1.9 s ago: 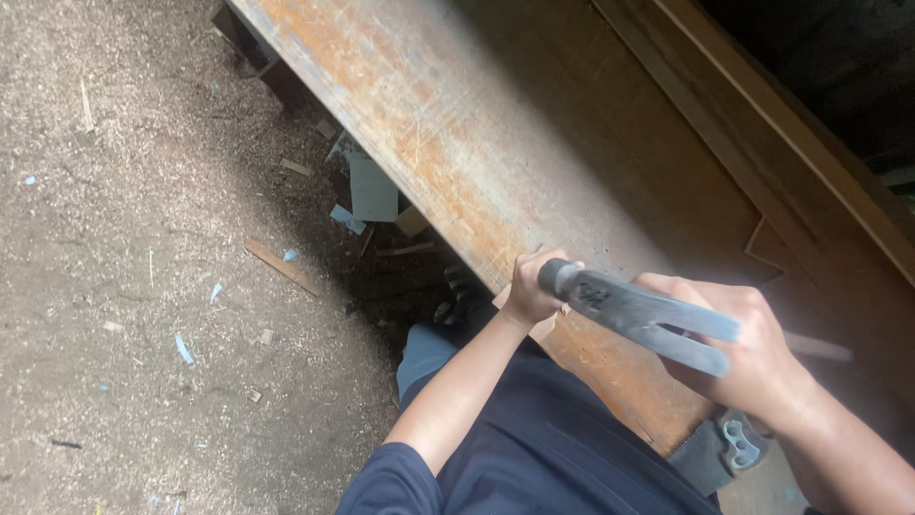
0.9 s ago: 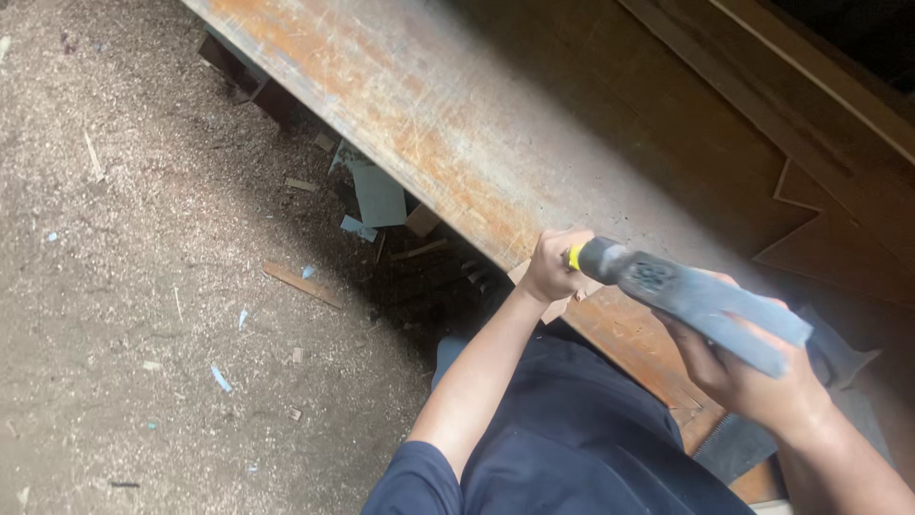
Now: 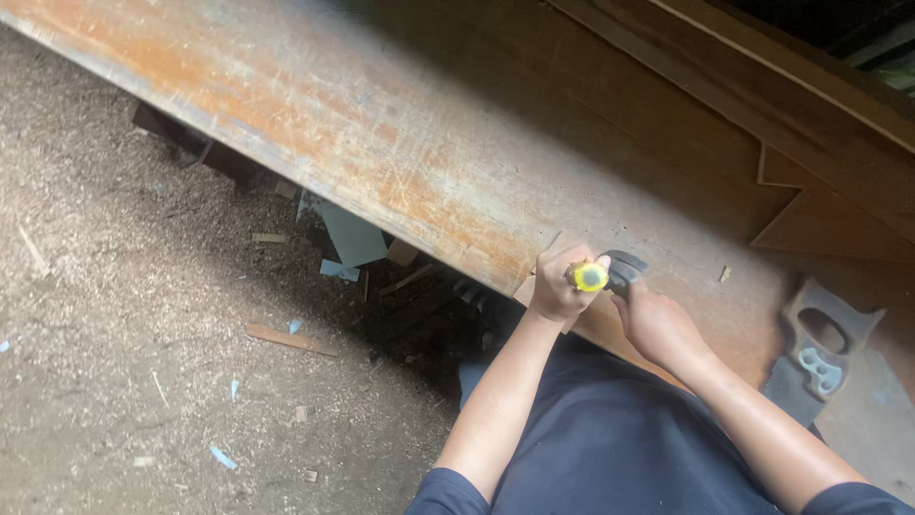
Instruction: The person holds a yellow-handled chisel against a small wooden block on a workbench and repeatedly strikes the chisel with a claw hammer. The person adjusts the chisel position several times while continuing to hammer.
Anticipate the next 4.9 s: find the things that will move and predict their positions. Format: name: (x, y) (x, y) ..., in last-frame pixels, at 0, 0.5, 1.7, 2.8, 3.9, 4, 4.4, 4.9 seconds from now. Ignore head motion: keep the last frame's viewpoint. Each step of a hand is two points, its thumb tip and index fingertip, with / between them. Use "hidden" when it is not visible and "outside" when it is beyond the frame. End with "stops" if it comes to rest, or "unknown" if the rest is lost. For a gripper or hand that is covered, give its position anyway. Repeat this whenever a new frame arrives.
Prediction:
claw hammer: (619, 272) (714, 268) outside (735, 305) (658, 280) (686, 287) (704, 286) (654, 289)
yellow-handled chisel: (589, 278) (584, 262) (594, 275) (568, 261) (579, 261) (580, 261) (586, 250) hidden
left hand: (609, 257)/(589, 270) (597, 255)/(583, 265) (614, 257)/(595, 268) (591, 253)/(579, 262) (609, 267)/(607, 258) (611, 269)/(612, 256) (602, 263)/(592, 258) (597, 280)/(596, 267)
right hand: (616, 300)/(633, 294) (690, 305)/(696, 304) (824, 300)/(802, 280) (694, 328)/(692, 319) (662, 319)/(664, 295) (680, 325)/(676, 303) (691, 317)/(691, 301) (653, 327)/(652, 307)

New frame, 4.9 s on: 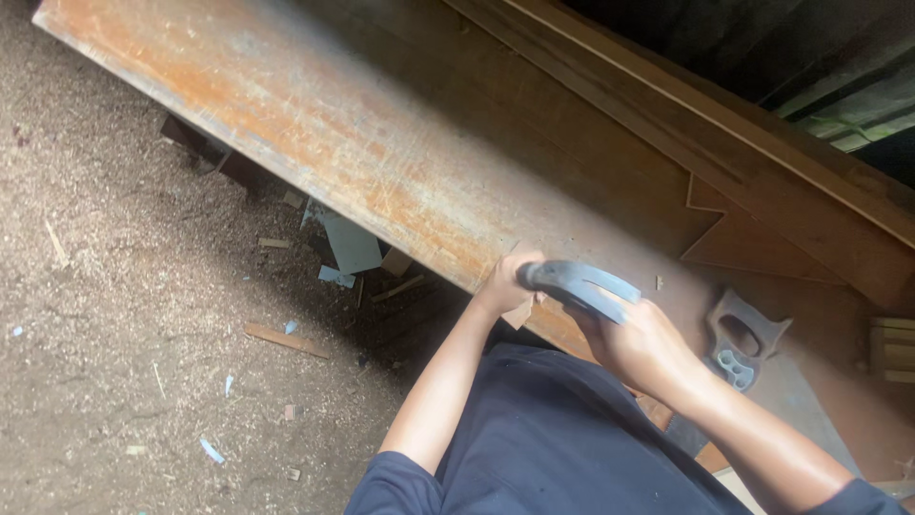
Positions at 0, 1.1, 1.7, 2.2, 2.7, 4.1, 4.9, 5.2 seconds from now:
claw hammer: (575, 285) (618, 277) (719, 349) (569, 319) (727, 363) (592, 289) (582, 294) (655, 321)
left hand: (547, 286)/(545, 274) (548, 266)/(538, 270) (551, 265)/(540, 270) (543, 256)/(536, 263) (549, 268)/(540, 273) (554, 283)/(549, 276) (550, 283)/(549, 276) (553, 274)/(544, 280)
right hand: (574, 316)/(574, 300) (604, 299)/(598, 280) (635, 345)/(627, 337) (566, 345)/(561, 328) (648, 358)/(629, 354) (580, 316)/(579, 298) (573, 323)/(570, 303) (617, 341)/(625, 316)

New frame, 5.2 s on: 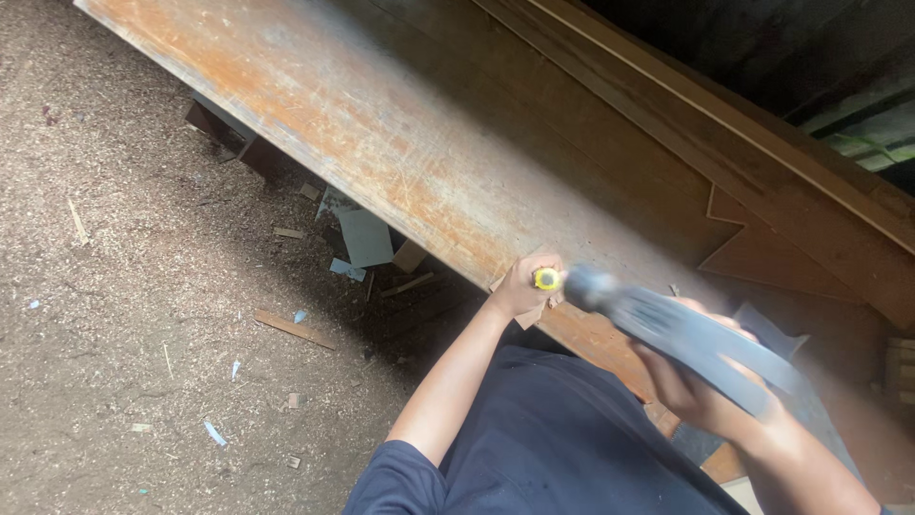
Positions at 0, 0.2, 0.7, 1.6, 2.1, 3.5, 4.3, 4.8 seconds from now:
claw hammer: (672, 329) (681, 339) (601, 299) (597, 306) (591, 296) (627, 297) (604, 286) (701, 320)
left hand: (567, 279)/(557, 285) (568, 281)/(557, 282) (565, 287)/(564, 281) (564, 286)/(559, 283) (566, 283)/(561, 283) (565, 281)/(570, 268) (569, 285)/(566, 273) (572, 280)/(563, 278)
right hand: (633, 347)/(642, 323) (626, 336)/(642, 301) (589, 330)/(588, 309) (585, 332)/(583, 311) (599, 328)/(601, 314) (605, 321)/(607, 303) (589, 315)/(585, 291) (640, 329)/(626, 321)

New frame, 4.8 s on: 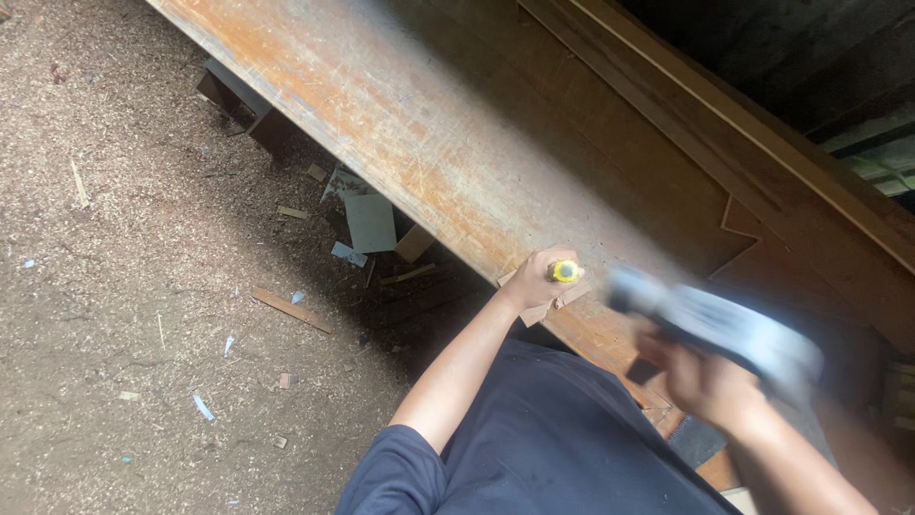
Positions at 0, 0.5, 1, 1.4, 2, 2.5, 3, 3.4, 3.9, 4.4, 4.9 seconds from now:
claw hammer: (715, 326) (629, 295) (644, 300) (612, 314) (613, 310) (661, 313) (642, 309) (671, 320) (620, 306) (674, 315) (633, 291)
yellow-handled chisel: (563, 272) (554, 272) (564, 274) (570, 274) (561, 272) (561, 275) (559, 277) (561, 270) (527, 251) (541, 251) (561, 264)
left hand: (581, 277)/(572, 274) (580, 282)/(578, 268) (581, 284)/(585, 269) (583, 285)/(571, 282) (577, 286)/(574, 278) (577, 285)/(580, 278) (581, 286)/(583, 271) (582, 277)/(573, 278) (557, 259)/(552, 263) (568, 255)/(557, 269) (576, 274)/(572, 269)
right hand: (652, 330)/(638, 321) (605, 313)/(610, 293) (650, 308)/(660, 300) (604, 341)/(605, 325) (611, 335)/(608, 319) (632, 340)/(628, 332) (617, 327)/(620, 311) (640, 343)/(644, 328) (614, 331)/(615, 309) (646, 343)/(644, 334) (616, 315)/(619, 290)

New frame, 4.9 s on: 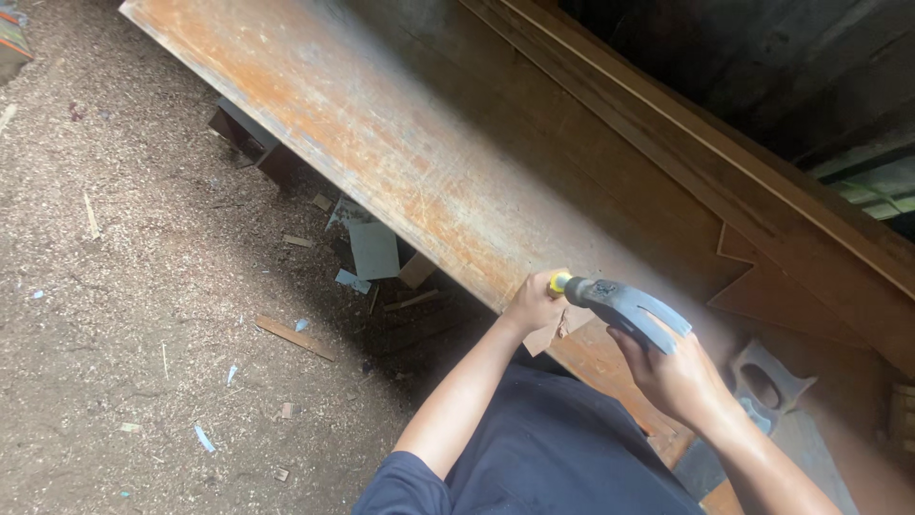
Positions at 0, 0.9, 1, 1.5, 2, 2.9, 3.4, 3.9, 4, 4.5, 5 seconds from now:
claw hammer: (626, 308) (655, 309) (670, 311) (827, 387) (677, 292) (649, 299) (590, 325) (587, 331) (587, 328) (587, 332) (582, 336)
yellow-handled chisel: (558, 283) (567, 295) (567, 298) (568, 298) (566, 293) (564, 308) (517, 308) (462, 301) (465, 298) (478, 304) (491, 280)
left hand: (572, 293)/(568, 288) (576, 303)/(576, 297) (579, 298)/(568, 295) (584, 297)/(570, 297) (577, 298)/(568, 297) (580, 301)/(565, 306) (549, 298)/(545, 306) (470, 287)/(469, 296) (472, 283)/(469, 292) (504, 296)/(492, 309) (516, 275)/(509, 288)
right hand: (611, 331)/(612, 307) (629, 331)/(631, 316) (638, 332)/(642, 333) (792, 399)/(738, 380) (641, 316)/(646, 305) (628, 319)/(633, 295) (583, 344)/(588, 354) (579, 348)/(585, 361) (579, 348)/(586, 361) (581, 349)/(582, 357) (577, 357)/(583, 362)

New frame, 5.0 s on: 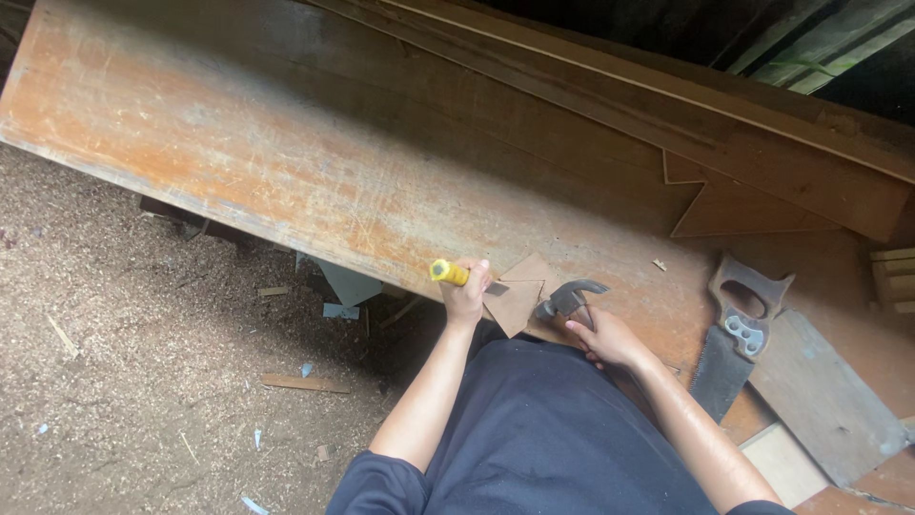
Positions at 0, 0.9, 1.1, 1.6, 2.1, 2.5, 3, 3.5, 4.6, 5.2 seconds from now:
claw hammer: (569, 300) (573, 304) (572, 305) (574, 305) (569, 313) (759, 283) (584, 304) (761, 351) (704, 329) (595, 294)
yellow-handled chisel: (460, 276) (508, 270) (512, 275) (507, 281) (492, 282) (499, 278) (487, 282) (512, 288) (516, 284) (505, 280)
left hand: (483, 263)/(479, 278) (538, 267)/(524, 279) (545, 275)/(529, 284) (537, 280)/(524, 289) (519, 283)/(505, 286) (521, 275)/(509, 284) (516, 274)/(504, 286) (532, 279)/(517, 287) stops
right hand: (569, 322)/(577, 325) (571, 327)/(583, 332) (573, 326)/(583, 330) (572, 329)/(576, 328) (575, 357)/(584, 315) (663, 347)/(677, 323) (600, 354)/(612, 319) (680, 383)/(665, 363) (631, 367)/(641, 320) (601, 346)/(611, 319)

